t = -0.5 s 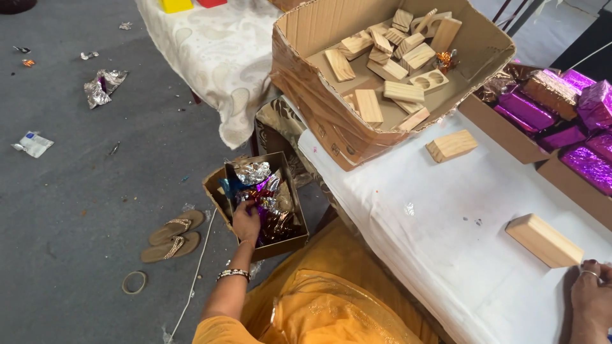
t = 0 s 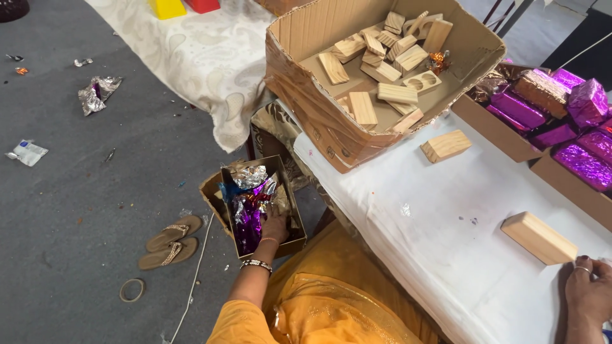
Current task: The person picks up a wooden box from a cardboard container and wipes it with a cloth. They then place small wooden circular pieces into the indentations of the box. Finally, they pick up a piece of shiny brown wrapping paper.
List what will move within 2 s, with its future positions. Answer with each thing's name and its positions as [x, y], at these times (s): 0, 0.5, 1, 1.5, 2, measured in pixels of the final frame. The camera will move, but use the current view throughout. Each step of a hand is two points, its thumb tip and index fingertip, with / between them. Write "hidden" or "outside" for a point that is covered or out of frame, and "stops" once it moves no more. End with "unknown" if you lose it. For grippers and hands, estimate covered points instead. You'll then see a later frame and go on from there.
shiny brown wrapping paper: [278, 216] [283, 214] [344, 252] [503, 226] [497, 226]
rectangular wooden box: [538, 238] [538, 238] [538, 238] [536, 258] [564, 260]
left hand: [286, 229]/[287, 210] [276, 195]/[275, 201] [369, 229]/[374, 232] [529, 201]/[524, 200] [511, 201]/[501, 205]
right hand: [584, 265]/[583, 269] [584, 269]/[585, 271] [591, 271]/[588, 274] [529, 266]/[564, 249] [560, 269]/[593, 274]

